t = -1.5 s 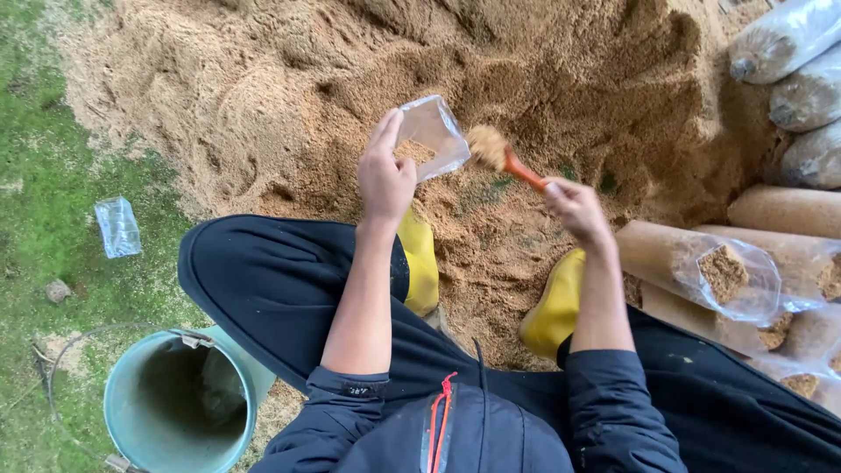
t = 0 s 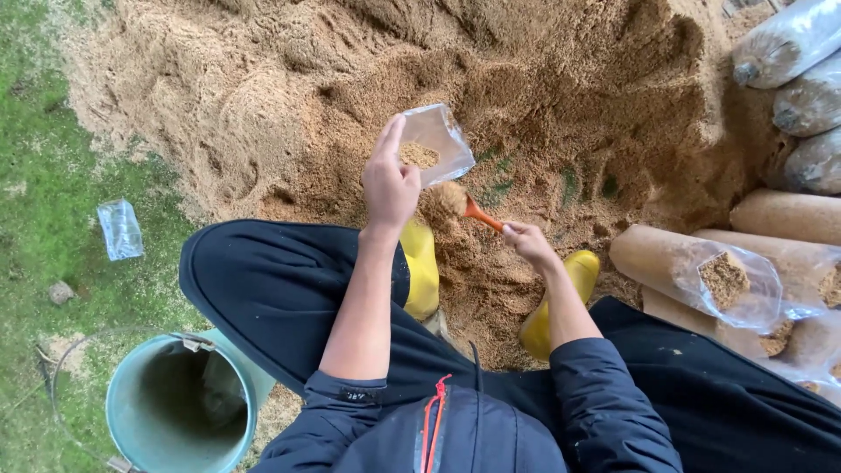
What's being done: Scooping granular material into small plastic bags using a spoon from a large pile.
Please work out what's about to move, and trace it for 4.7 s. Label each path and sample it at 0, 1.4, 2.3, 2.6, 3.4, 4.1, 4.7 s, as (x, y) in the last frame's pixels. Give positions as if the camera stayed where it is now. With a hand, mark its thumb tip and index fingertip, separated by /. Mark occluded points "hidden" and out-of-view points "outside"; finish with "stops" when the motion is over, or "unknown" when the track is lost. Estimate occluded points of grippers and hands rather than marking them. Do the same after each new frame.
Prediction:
orange plastic spoon: (476, 212) (472, 190) (535, 120) (523, 123) (486, 201) (505, 142) (615, 184)
clear plastic bag of sawdust: (431, 147) (434, 145) (438, 144) (436, 145) (436, 144) (444, 148) (510, 168)
left hand: (401, 161)/(407, 115) (402, 162)/(422, 138) (413, 164)/(413, 119) (405, 167)/(408, 120) (403, 164)/(405, 120) (412, 171)/(423, 131) (473, 183)/(496, 146)
right hand: (502, 227)/(494, 222) (497, 211)/(493, 205) (578, 151)/(560, 152) (563, 153)/(547, 148) (523, 218)/(513, 211) (549, 165)/(539, 159) (621, 213)/(615, 208)

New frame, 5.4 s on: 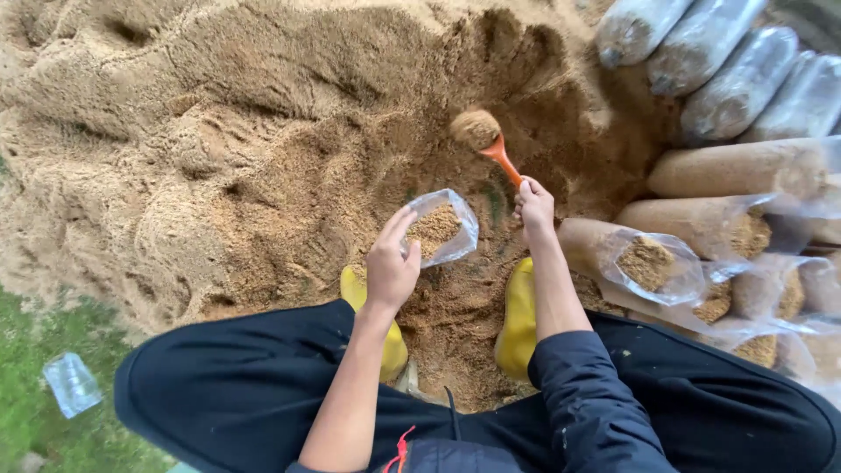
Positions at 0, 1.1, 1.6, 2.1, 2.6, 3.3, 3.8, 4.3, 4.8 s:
orange plastic spoon: (498, 152) (616, 236) (543, 219) (556, 183) (565, 196) (530, 214) (531, 174) (554, 178) (523, 214)
clear plastic bag of sawdust: (438, 229) (516, 220) (504, 202) (488, 212) (503, 212) (490, 212) (487, 208) (496, 212) (493, 220)
left hand: (412, 240)/(417, 215) (479, 226)/(488, 179) (467, 220)/(475, 168) (452, 228)/(456, 179) (480, 230)/(478, 179) (465, 219)/(463, 196) (447, 201)/(439, 182) (490, 216)/(482, 202) (482, 215)/(469, 180)
right hand: (527, 179)/(518, 177) (635, 288)/(619, 278) (538, 242)/(534, 243) (548, 219)/(545, 216) (564, 253)/(560, 240) (534, 245)/(530, 243) (539, 210)/(533, 207) (563, 225)/(557, 218) (541, 268)/(539, 257)

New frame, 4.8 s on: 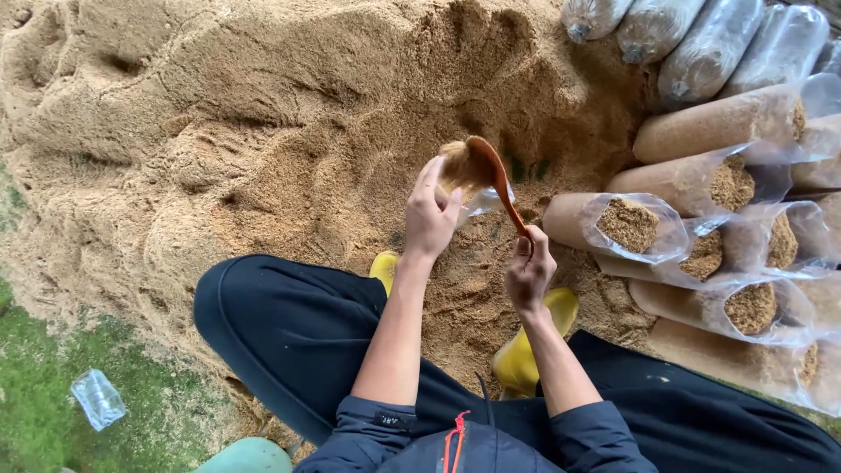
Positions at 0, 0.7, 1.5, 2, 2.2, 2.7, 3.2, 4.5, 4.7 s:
orange plastic spoon: (501, 187) (516, 171) (529, 140) (535, 178) (533, 202) (538, 166) (530, 158) (519, 197) (516, 170)
clear plastic bag of sawdust: (470, 192) (466, 179) (466, 178) (465, 183) (465, 182) (466, 177) stops
left hand: (459, 186)/(445, 157) (445, 193)/(448, 179) (462, 204)/(450, 207) (446, 192)/(439, 173) (442, 190)/(438, 171) (440, 186)/(436, 170) (448, 191)/(445, 198) (445, 194)/(446, 183) (443, 192)/(444, 186)
right hand: (523, 236)/(520, 225) (527, 198)/(522, 198) (552, 187)/(542, 182) (540, 227)/(533, 220) (541, 233)/(535, 232) (543, 195)/(541, 194) (539, 195)/(536, 193) (531, 227)/(526, 229) (527, 200)/(523, 201)

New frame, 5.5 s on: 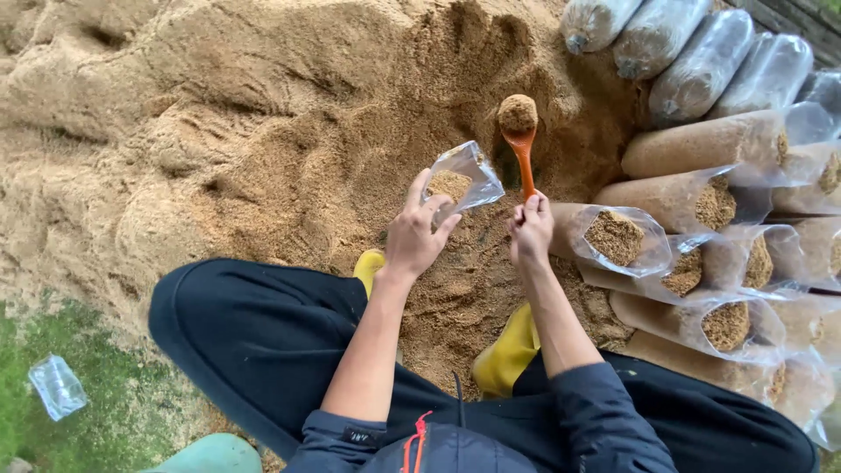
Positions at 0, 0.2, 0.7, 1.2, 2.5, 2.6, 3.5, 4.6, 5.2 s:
orange plastic spoon: (523, 150) (520, 165) (516, 187) (517, 176) (477, 181) (467, 184) (547, 199) (534, 209) (555, 205)
clear plastic bag of sawdust: (461, 181) (461, 184) (465, 183) (455, 182) (431, 202) (435, 201) (493, 260) (483, 257) (491, 261)
left hand: (456, 214)/(450, 206) (457, 214)/(453, 205) (461, 202)/(448, 191) (426, 198)/(439, 186) (405, 210)/(400, 169) (413, 215)/(406, 172) (497, 224)/(494, 228) (464, 223)/(451, 245) (469, 222)/(458, 247)
right hand: (538, 194)/(527, 189) (547, 212)/(535, 204) (548, 236)/(537, 227) (527, 204)/(518, 202) (523, 216)/(513, 208) (523, 216)/(512, 211) (504, 257)/(525, 276) (517, 255)/(521, 276) (528, 258)/(531, 277)

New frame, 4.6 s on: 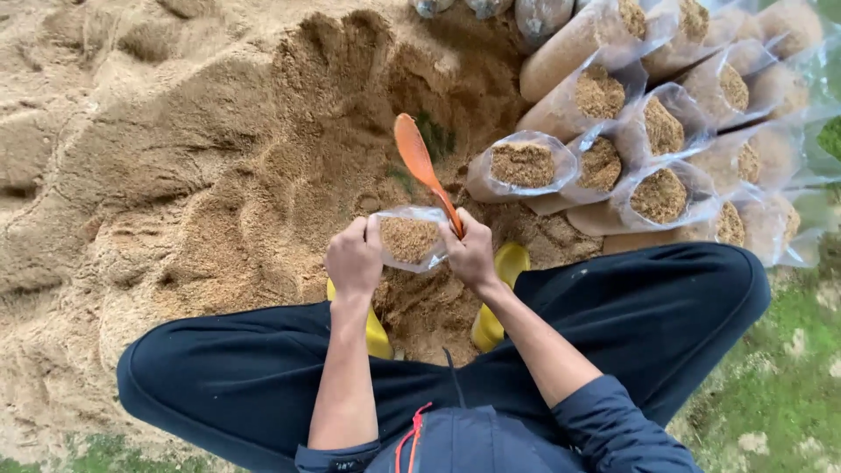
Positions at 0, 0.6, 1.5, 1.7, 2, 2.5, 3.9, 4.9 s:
orange plastic spoon: (430, 177) (447, 166) (450, 150) (448, 138) (451, 133) (426, 138) (440, 124) (397, 185)
clear plastic bag of sawdust: (410, 239) (417, 240) (411, 233) (411, 233) (417, 242) (372, 222) (360, 213) (372, 208)
left hand: (376, 217)/(377, 241) (374, 214)/(377, 240) (331, 236)/(337, 208) (362, 215)/(369, 221) (394, 250)/(392, 233) (345, 245)/(339, 205) (344, 246)/(332, 211) (361, 221)/(338, 187)
right hand: (435, 225)/(446, 241) (447, 223)/(456, 239) (448, 176)/(449, 173) (452, 161)/(447, 164) (457, 150)/(452, 154) (444, 173)/(437, 178) (457, 140)/(449, 145) (441, 210)/(433, 206)

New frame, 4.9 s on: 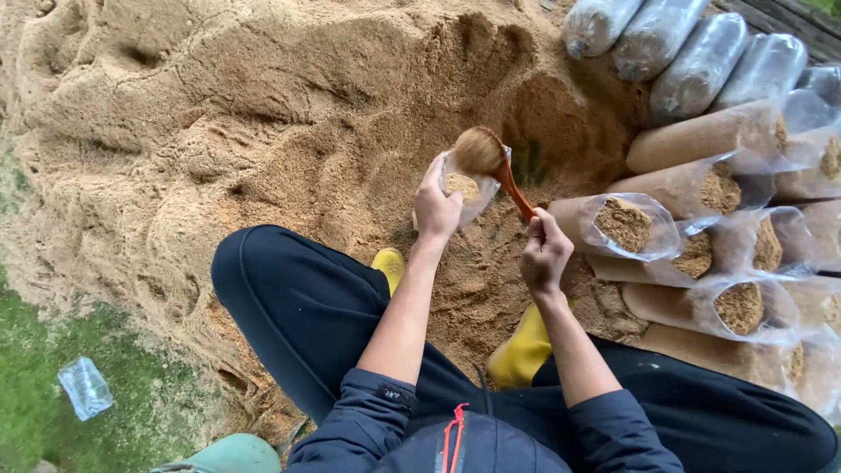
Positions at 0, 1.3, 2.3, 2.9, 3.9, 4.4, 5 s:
orange plastic spoon: (505, 176) (564, 98) (523, 31) (487, 153) (465, 130) (467, 152) (532, 124)
clear plastic bag of sawdust: (468, 188) (438, 225) stops
left hand: (455, 195)/(447, 155) (407, 217)/(420, 183) (404, 219)/(412, 184) (399, 221)/(403, 185) (401, 212)/(412, 183) stops
right hand: (535, 216)/(528, 210) (564, 128)/(570, 122) (550, 48)/(542, 49) (531, 133)/(513, 139) (528, 124)/(500, 121) (497, 174)/(475, 163) (547, 139)/(548, 141)

